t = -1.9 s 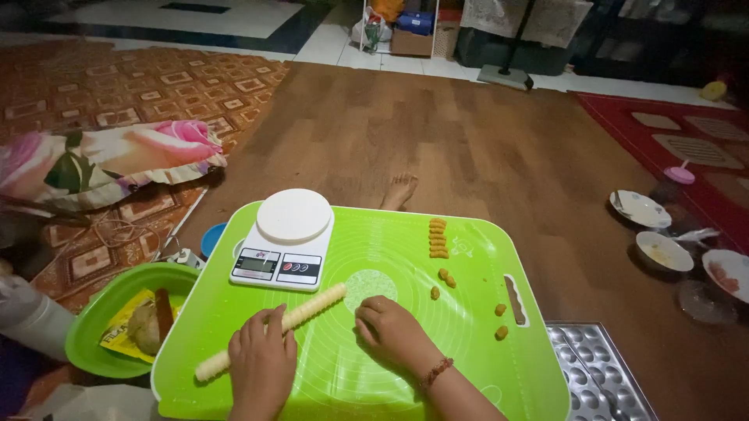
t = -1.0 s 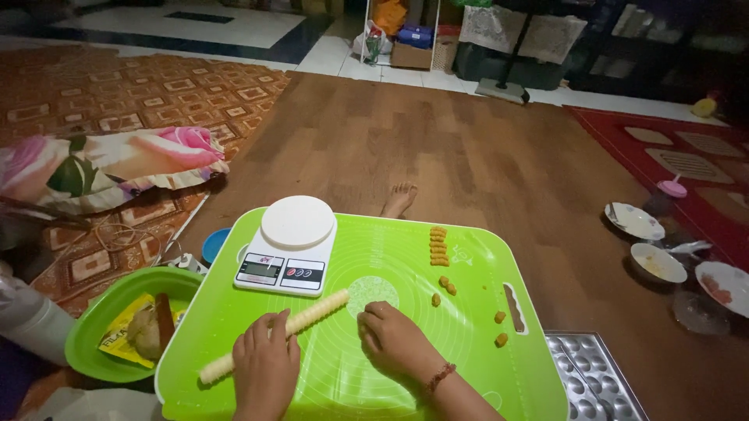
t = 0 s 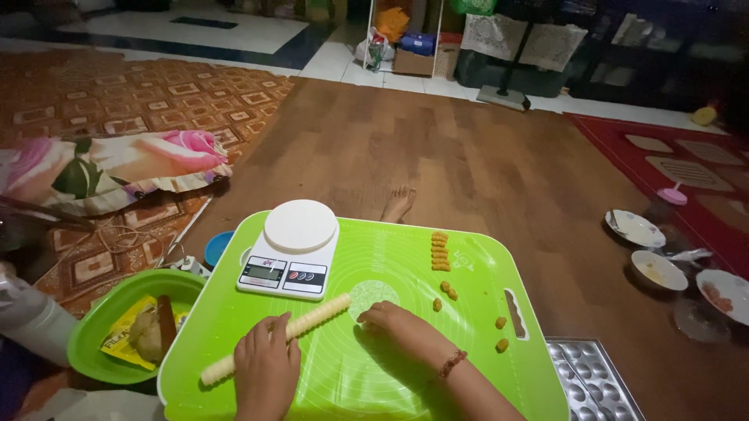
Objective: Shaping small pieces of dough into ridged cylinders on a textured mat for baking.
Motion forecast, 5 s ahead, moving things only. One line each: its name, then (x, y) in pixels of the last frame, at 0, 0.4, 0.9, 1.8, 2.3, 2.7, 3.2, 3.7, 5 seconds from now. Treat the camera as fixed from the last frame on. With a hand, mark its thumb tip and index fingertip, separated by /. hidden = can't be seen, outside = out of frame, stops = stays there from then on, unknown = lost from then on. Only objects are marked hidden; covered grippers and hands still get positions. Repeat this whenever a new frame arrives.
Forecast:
left hand: (293, 346)/(284, 318) (293, 344)/(284, 316) (304, 344)/(295, 310) (392, 299)/(394, 293) (383, 284)/(385, 284) (383, 284)/(388, 283) (388, 290)/(390, 288) (395, 295)/(398, 295) (391, 292)/(392, 294)
right hand: (363, 331)/(368, 342) (373, 331)/(375, 340) (372, 335)/(370, 334) (394, 302)/(391, 292) (401, 295)/(405, 284) (396, 292)/(403, 281) (403, 290)/(399, 289) (403, 299)/(401, 288) (399, 299)/(398, 289)

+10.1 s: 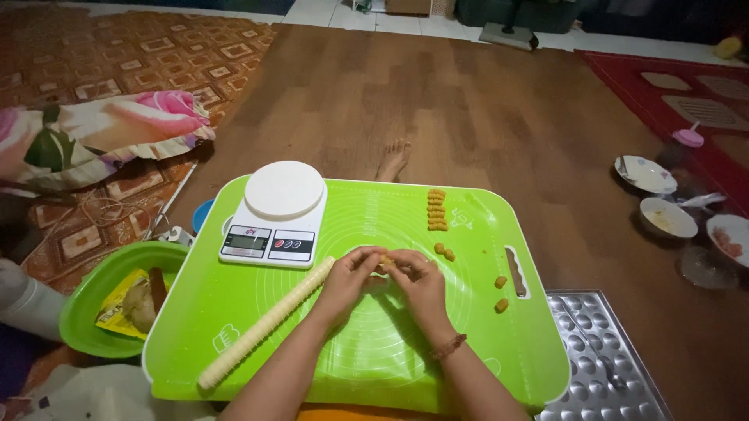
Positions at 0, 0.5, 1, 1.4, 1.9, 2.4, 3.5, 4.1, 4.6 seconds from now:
ridged cream rolling pin: (270, 320) (270, 320) (270, 320) (270, 320) (270, 320) (270, 320) (277, 316) (293, 309) (303, 333)
small orange dough piece: (385, 261) hidden hidden hidden hidden hidden (356, 287) stops
left hand: (379, 257)/(386, 251) (387, 271)/(393, 245) (367, 266)/(361, 232) (374, 237)/(341, 207) (406, 280)/(393, 237) (405, 259)/(386, 222) (307, 296)/(304, 279) (328, 304)/(333, 279) (333, 338)/(350, 320)
right hand: (382, 271)/(386, 254) (410, 261)/(394, 215) (407, 263)/(391, 217) (407, 292)/(410, 227) (474, 329)/(484, 286) (472, 324)/(481, 291) (433, 313)/(425, 302) (388, 301)/(342, 272) (406, 319)/(380, 314)

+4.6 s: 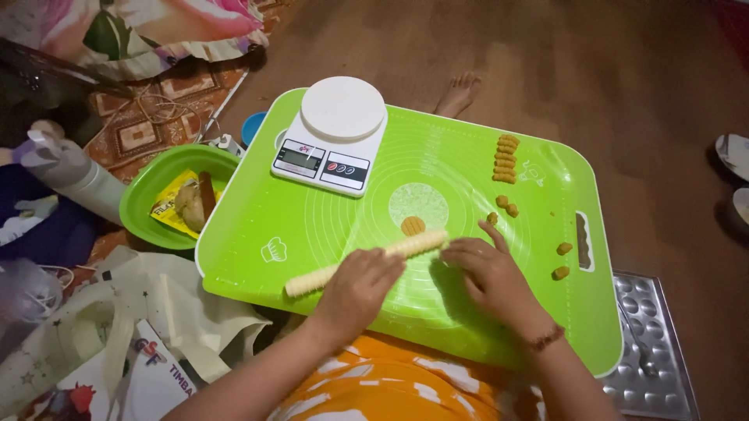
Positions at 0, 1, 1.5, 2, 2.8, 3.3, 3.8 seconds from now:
ridged cream rolling pin: (367, 263) (325, 234) (336, 230) stops
left hand: (390, 274)/(410, 259) (350, 228)/(344, 195) (362, 226)/(355, 195) (364, 226)/(357, 198) stops
right hand: (467, 270)/(441, 260) (399, 244)/(392, 224) (407, 243)/(404, 241) (405, 245)/(405, 246) (405, 243)/(404, 244) (406, 238)/(402, 235) (408, 240)/(406, 238)

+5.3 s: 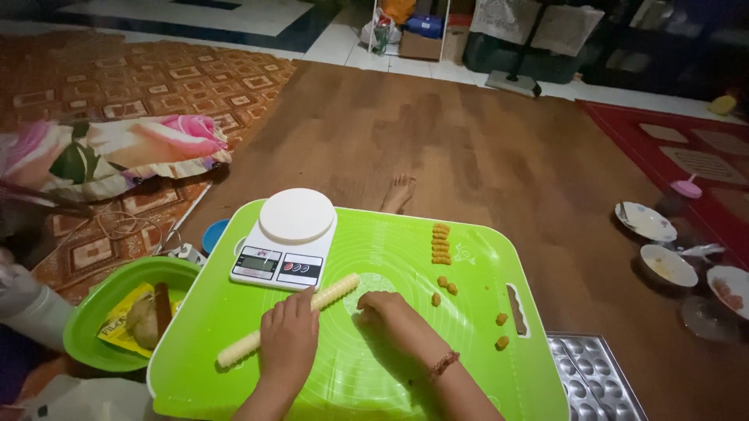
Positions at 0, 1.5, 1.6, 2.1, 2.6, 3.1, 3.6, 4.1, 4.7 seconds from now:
ridged cream rolling pin: (291, 319) (306, 312) stops
left hand: (316, 314)/(308, 289) (390, 277)/(393, 275) (390, 275)/(394, 276) (394, 277)/(393, 280) (397, 276)/(387, 279) (406, 287)/(398, 281) (393, 276)/(394, 274) (395, 278)/(396, 275) (392, 280)/(391, 270)
right hand: (362, 319)/(360, 331) (399, 288)/(408, 269) (401, 287)/(409, 269) (403, 286)/(406, 276) stops

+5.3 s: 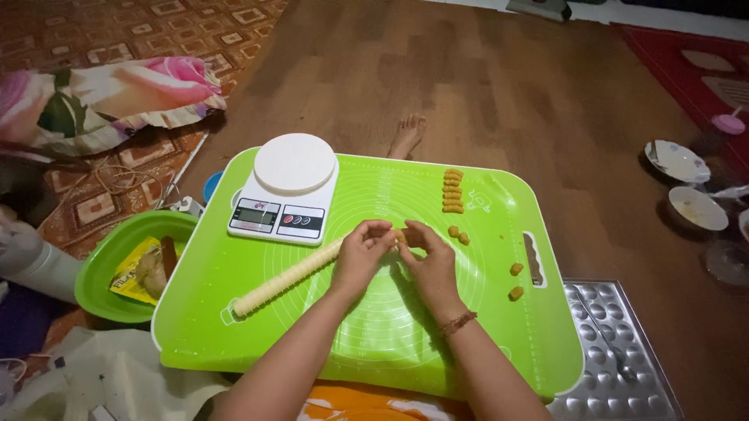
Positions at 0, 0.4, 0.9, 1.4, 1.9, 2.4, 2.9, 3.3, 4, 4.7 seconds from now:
small orange dough piece: (399, 236) (397, 241) (394, 236) (395, 237) (450, 213) (444, 205) (446, 210) stops
small orange dough ball: hidden hidden hidden hidden hidden (443, 247) (443, 247) (443, 247) (463, 244) hidden
left hand: (396, 237)/(390, 227) (390, 232)/(392, 230) (399, 247)/(391, 224) (398, 243)/(394, 230) (396, 246)/(386, 229) (395, 252)/(395, 239) (395, 251)/(396, 240) (393, 250)/(396, 240) (390, 250)/(397, 242) (390, 259)/(397, 255)
right hand: (398, 248)/(405, 220) (398, 252)/(407, 215) (398, 250)/(399, 228) (396, 250)/(396, 231) (450, 225)/(450, 205) (447, 216)/(440, 210) (446, 216)/(441, 214) (476, 232)/(466, 214) (462, 252)/(461, 245) (460, 287)/(463, 256)

